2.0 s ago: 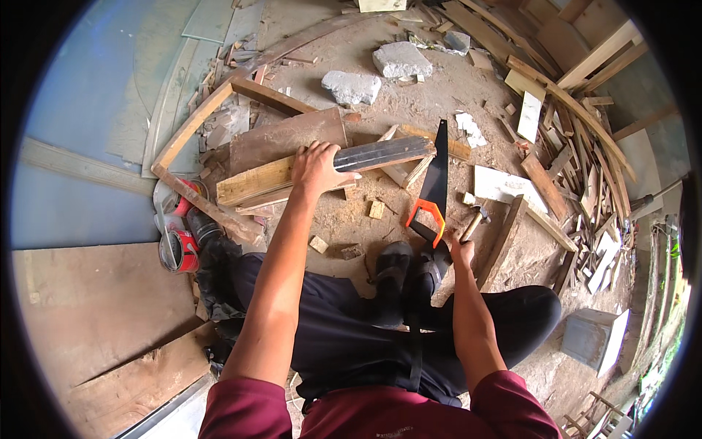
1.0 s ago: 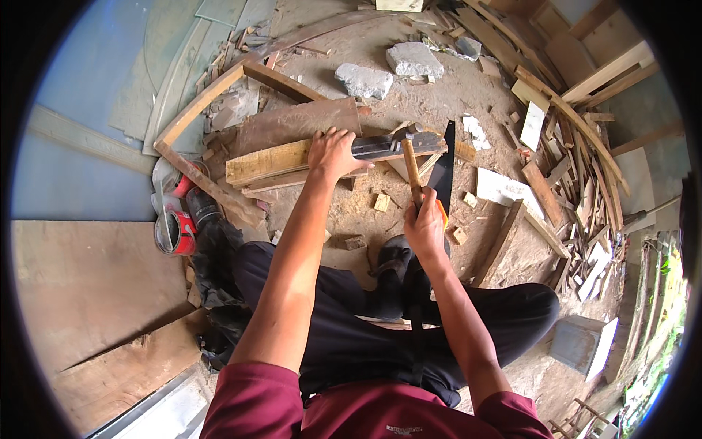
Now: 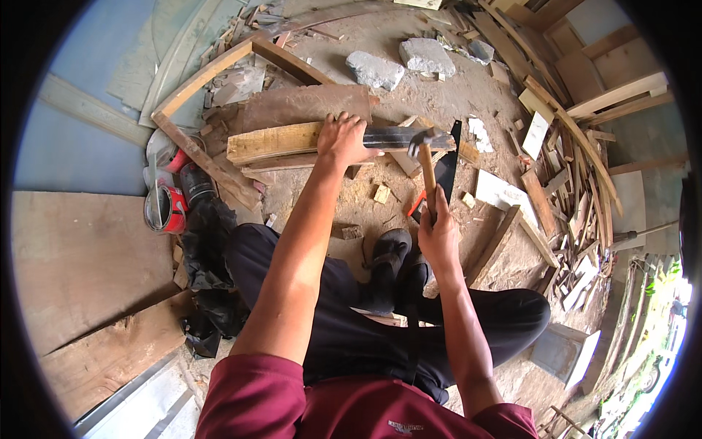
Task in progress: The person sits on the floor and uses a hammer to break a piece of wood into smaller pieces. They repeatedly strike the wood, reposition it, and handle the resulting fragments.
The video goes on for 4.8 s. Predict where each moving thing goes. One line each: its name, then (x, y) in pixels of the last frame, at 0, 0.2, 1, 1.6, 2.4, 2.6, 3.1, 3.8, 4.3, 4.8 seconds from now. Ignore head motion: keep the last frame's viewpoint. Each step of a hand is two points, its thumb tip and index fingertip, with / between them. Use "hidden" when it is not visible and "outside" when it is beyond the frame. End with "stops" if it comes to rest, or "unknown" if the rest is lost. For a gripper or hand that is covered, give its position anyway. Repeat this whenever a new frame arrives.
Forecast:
claw hammer with wooden handle: (428, 170) (425, 154) (418, 156) (488, 213) (457, 230) stops
hand saw with orange handle: (446, 173) (446, 173) (446, 173) (446, 173) (446, 173) (446, 173) (447, 188) (495, 205) (523, 279) (524, 261)
right hand: (428, 211)/(439, 186) (424, 198)/(436, 172) (426, 199)/(431, 172) (472, 226)/(478, 226) (395, 237)/(415, 219) (420, 234)/(431, 219) (415, 233)/(420, 224) (493, 210)/(484, 216) (455, 254)/(447, 259) (422, 254)/(416, 263)

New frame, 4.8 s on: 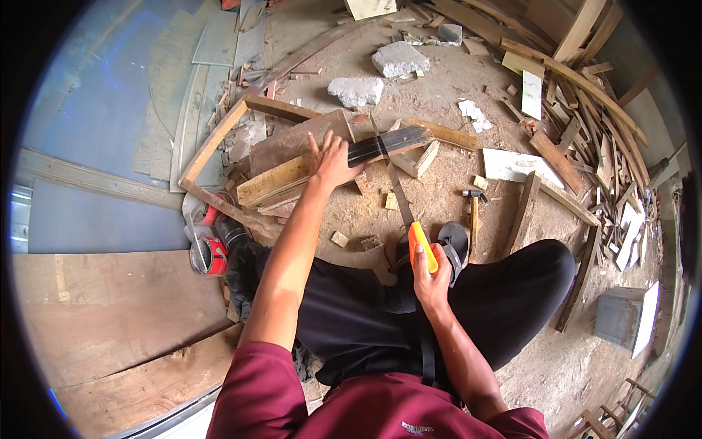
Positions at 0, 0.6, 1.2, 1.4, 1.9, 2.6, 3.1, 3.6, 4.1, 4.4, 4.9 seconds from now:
hand saw with orange handle: (405, 211) (441, 194) (401, 172) (386, 159) (396, 163) (397, 162) (372, 154) (363, 147) (362, 155) (370, 171) (325, 125)
left hand: (363, 164)/(346, 146) (373, 149)/(364, 142) (375, 149)/(364, 143) (377, 148)/(366, 142) (375, 149)/(364, 143) (374, 149)/(364, 142) (379, 148)/(366, 142) (378, 148)/(367, 141) (377, 150)/(366, 143) (371, 147)/(363, 140) (367, 142)/(364, 148)

